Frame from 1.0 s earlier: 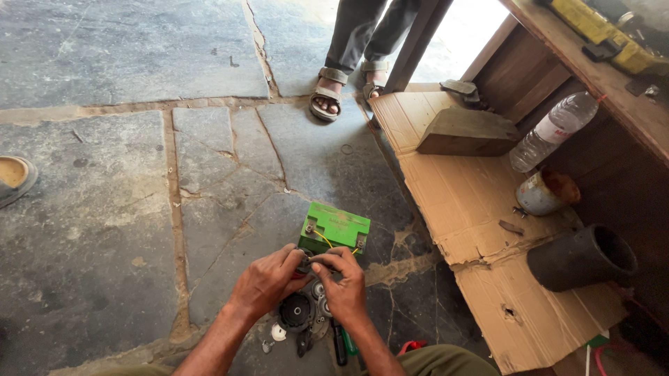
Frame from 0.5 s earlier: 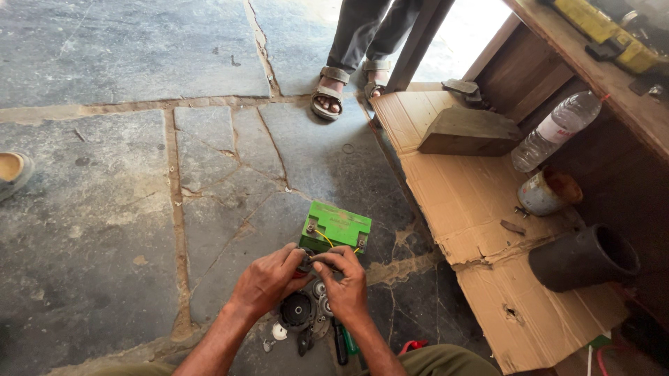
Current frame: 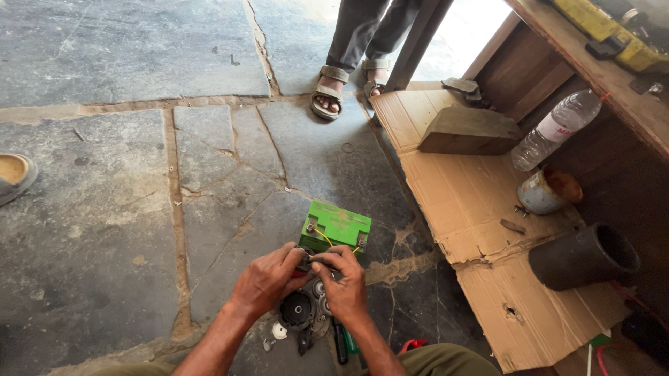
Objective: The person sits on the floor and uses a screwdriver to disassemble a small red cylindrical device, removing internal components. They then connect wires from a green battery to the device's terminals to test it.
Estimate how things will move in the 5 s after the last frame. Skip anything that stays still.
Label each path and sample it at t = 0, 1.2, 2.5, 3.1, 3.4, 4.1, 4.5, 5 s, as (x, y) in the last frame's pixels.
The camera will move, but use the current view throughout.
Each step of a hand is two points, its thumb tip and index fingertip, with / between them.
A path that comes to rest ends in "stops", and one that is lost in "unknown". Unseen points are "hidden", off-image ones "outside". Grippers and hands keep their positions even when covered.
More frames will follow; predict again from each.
red cylindrical motor: (301, 264) (301, 264) (299, 263) (299, 266) (301, 265) (292, 249) stops
left hand: (310, 279)/(299, 256) (309, 280)/(298, 257) (311, 272)/(297, 253) (311, 279)/(298, 254) (313, 280)/(301, 251) (301, 262)/(293, 240) (304, 263)/(298, 246) (303, 262)/(298, 251)
right hand: (314, 265)/(314, 258) (315, 266)/(316, 259) (324, 257)/(324, 252) (314, 264)/(316, 257) (324, 256)/(325, 250) (321, 260)/(321, 255) stops

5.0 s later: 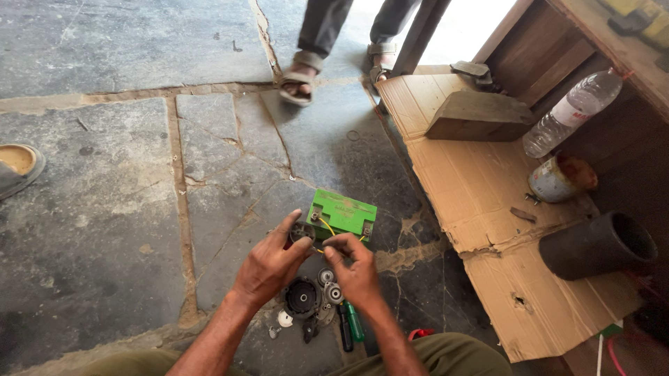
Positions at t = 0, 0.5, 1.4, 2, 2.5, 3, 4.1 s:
red cylindrical motor: (299, 238) (322, 258) (323, 255) (322, 255) (322, 255) (320, 255) (248, 250)
yellow wire: (328, 228) (330, 223) (330, 223) (330, 222) (330, 222) (329, 223) (285, 247)
yellow wire: (362, 238) hidden hidden hidden hidden hidden (377, 270)
left hand: (310, 251)/(304, 240) (320, 275)/(324, 270) (322, 269)/(325, 267) (329, 269)/(330, 262) (330, 272)/(328, 262) (330, 273)/(328, 261) (260, 237)/(231, 214)
right hand: (329, 248)/(329, 243) (331, 248)/(330, 243) (333, 248)/(331, 243) (334, 248)/(332, 243) (333, 248)/(330, 242) (329, 249)/(327, 243) (404, 243)/(402, 240)

